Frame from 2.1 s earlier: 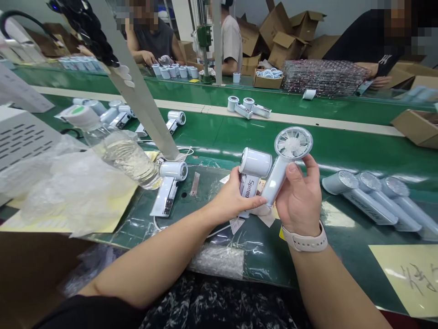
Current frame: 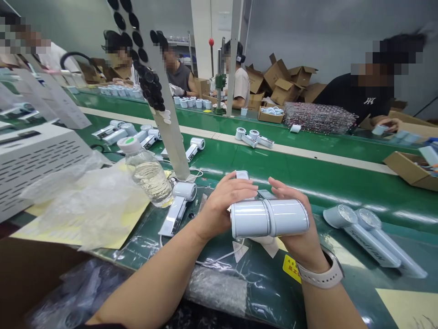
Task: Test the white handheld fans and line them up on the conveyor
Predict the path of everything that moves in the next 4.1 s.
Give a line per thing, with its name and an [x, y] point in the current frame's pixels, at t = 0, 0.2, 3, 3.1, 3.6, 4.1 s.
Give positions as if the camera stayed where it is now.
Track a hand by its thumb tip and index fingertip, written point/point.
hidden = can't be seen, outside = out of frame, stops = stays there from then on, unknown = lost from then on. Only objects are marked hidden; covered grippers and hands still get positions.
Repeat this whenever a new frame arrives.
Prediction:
white handheld fan: [249, 216] [248, 209] [266, 214] [266, 214] [271, 195] [307, 215]
white handheld fan: [287, 216] [282, 210] [254, 243] [254, 244] [294, 196] [325, 209]
left hand: [250, 205]/[259, 202] [254, 215]/[252, 192] [263, 209]/[263, 187] [267, 212]/[262, 186] [267, 210]/[255, 179] [258, 204]/[254, 188]
right hand: [265, 222]/[280, 193] [257, 216]/[272, 186] [270, 216]/[255, 211] [269, 216]/[255, 210] [270, 212]/[298, 178] [313, 227]/[332, 206]

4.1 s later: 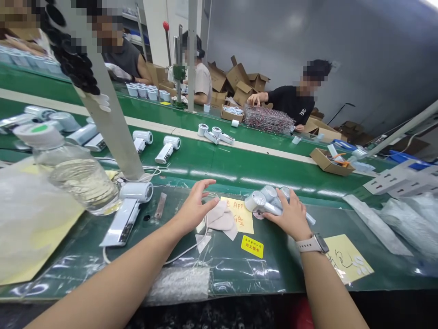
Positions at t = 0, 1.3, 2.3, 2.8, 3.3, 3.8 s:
white handheld fan: [129, 209] [129, 209] [147, 211] [189, 204] [183, 181] [166, 177]
white handheld fan: [168, 149] [168, 149] [168, 149] [169, 156] [178, 160] [151, 178]
left hand: [218, 198]/[215, 184] [176, 184]/[172, 176] [184, 195]/[190, 177] [177, 216]/[186, 199] [203, 183]/[195, 177] [158, 167]/[184, 175]
right hand: [265, 212]/[277, 193] [278, 187]/[283, 181] [177, 177]/[180, 171] [173, 177]/[175, 167] [209, 170]/[209, 170] [210, 214]/[211, 217]

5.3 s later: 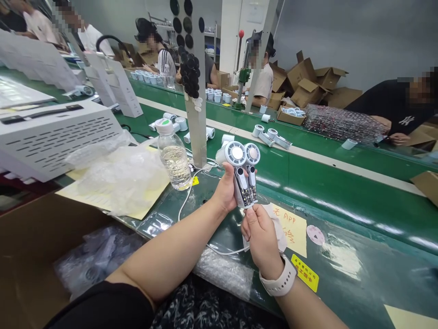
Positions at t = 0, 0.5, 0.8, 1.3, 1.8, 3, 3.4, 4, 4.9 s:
white handheld fan: [237, 170] [231, 168] [237, 170] [240, 172] [237, 169] [261, 227] [254, 188] [250, 165] [255, 173]
white handheld fan: [251, 169] [249, 166] [255, 168] [260, 166] [254, 171] [289, 239] [281, 198] [294, 191] [306, 186]
small pale wiping cloth: [275, 227] [275, 227] [275, 227] [270, 224] [265, 221] [287, 205] [280, 208] [269, 214] [269, 214]
left hand: [225, 161]/[244, 178] [215, 150]/[239, 173] [223, 157]/[245, 178] [225, 164]/[247, 180] [223, 152]/[243, 175] [273, 201]/[275, 232] [247, 169]/[256, 201] [250, 168]/[255, 171] [262, 186]/[261, 177]
right hand: [248, 203]/[249, 221] [251, 201]/[249, 219] [255, 201]/[249, 217] [253, 201]/[246, 216] [271, 209]/[267, 212] [291, 196]/[273, 196] unknown

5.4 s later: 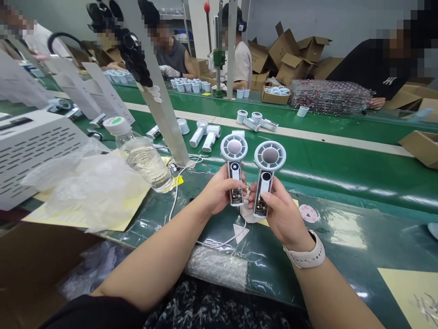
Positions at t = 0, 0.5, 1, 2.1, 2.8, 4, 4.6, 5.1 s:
white handheld fan: [235, 166] [229, 163] [236, 166] [233, 168] [246, 169] [251, 176] [249, 176] [198, 160]
white handheld fan: [267, 174] [267, 177] [271, 178] [272, 176] [268, 172] [277, 182] hidden hidden
left hand: [244, 182]/[242, 168] [241, 173]/[238, 164] [246, 175]/[240, 169] [233, 163]/[236, 170] [246, 177]/[240, 169] [249, 184]/[248, 172] [253, 195]/[253, 174] [225, 170]/[230, 170]
right hand: [260, 190]/[259, 181] [263, 184]/[262, 184] [263, 183]/[262, 182] [262, 184]/[261, 181] [282, 176]/[268, 178] [285, 176]/[281, 168] [272, 196]/[282, 173] [322, 205]/[325, 190]

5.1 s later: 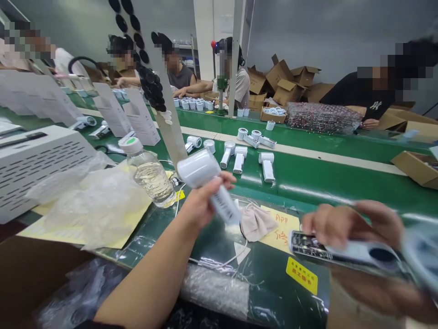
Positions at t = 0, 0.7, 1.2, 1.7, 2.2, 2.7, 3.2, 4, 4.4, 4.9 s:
white handheld fan: [209, 182] [234, 196] [240, 197] [335, 220] [415, 240] stops
white handheld fan: [373, 254] [274, 207] [259, 198] [361, 228] outside stops
white handheld fan: [240, 158] [240, 158] [240, 158] [240, 158] [240, 158] [230, 160] [209, 191] [187, 194] [242, 204] [239, 206]
white handheld fan: [267, 165] [267, 165] [267, 165] [267, 165] [267, 165] [267, 165] [279, 173] [238, 176] [238, 179] [239, 183]
small pale wiping cloth: [256, 222] [256, 222] [260, 223] [263, 223] [221, 184] [226, 197] [214, 221] stops
left hand: [228, 187]/[233, 186] [236, 177]/[247, 188] [233, 184]/[250, 179] [259, 234]/[270, 227] [222, 182]/[218, 184] [221, 190]/[220, 191] [232, 180]/[234, 179] [220, 168]/[234, 175] [224, 168]/[240, 179] [215, 163]/[233, 176]
right hand: [320, 223]/[322, 207] [274, 192]/[269, 195] [244, 213]/[266, 183] unknown

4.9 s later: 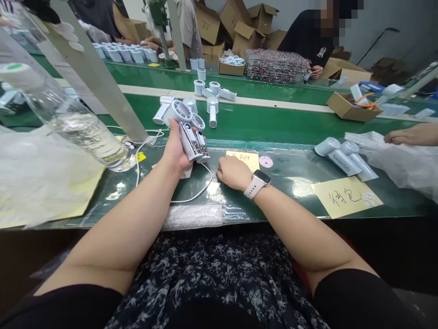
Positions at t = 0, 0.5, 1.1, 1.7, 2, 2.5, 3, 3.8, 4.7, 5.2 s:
white handheld fan: [186, 128] [146, 118] [73, 82] [83, 75] [66, 65] [62, 44] [186, 101] [190, 77] hidden hidden
white handheld fan: [198, 134] [186, 125] [178, 121] [178, 119] [174, 116] [187, 115] [212, 129] [228, 120] [220, 120] [221, 122]
left hand: [165, 114]/[191, 127] [147, 109]/[177, 122] [135, 110]/[176, 129] [135, 112]/[176, 132] [128, 108]/[174, 129] [161, 112]/[182, 121] [177, 111]/[188, 117] [196, 133]/[190, 119] [196, 131]/[197, 124] [200, 129]/[198, 132]
right hand: [218, 171]/[219, 169] [202, 167]/[209, 167] [188, 161]/[196, 169] [187, 157]/[192, 168] [191, 152]/[198, 165] [209, 142]/[208, 146] [229, 144]/[222, 133] [218, 136]/[219, 127] [216, 136]/[215, 135] [217, 131]/[217, 136]

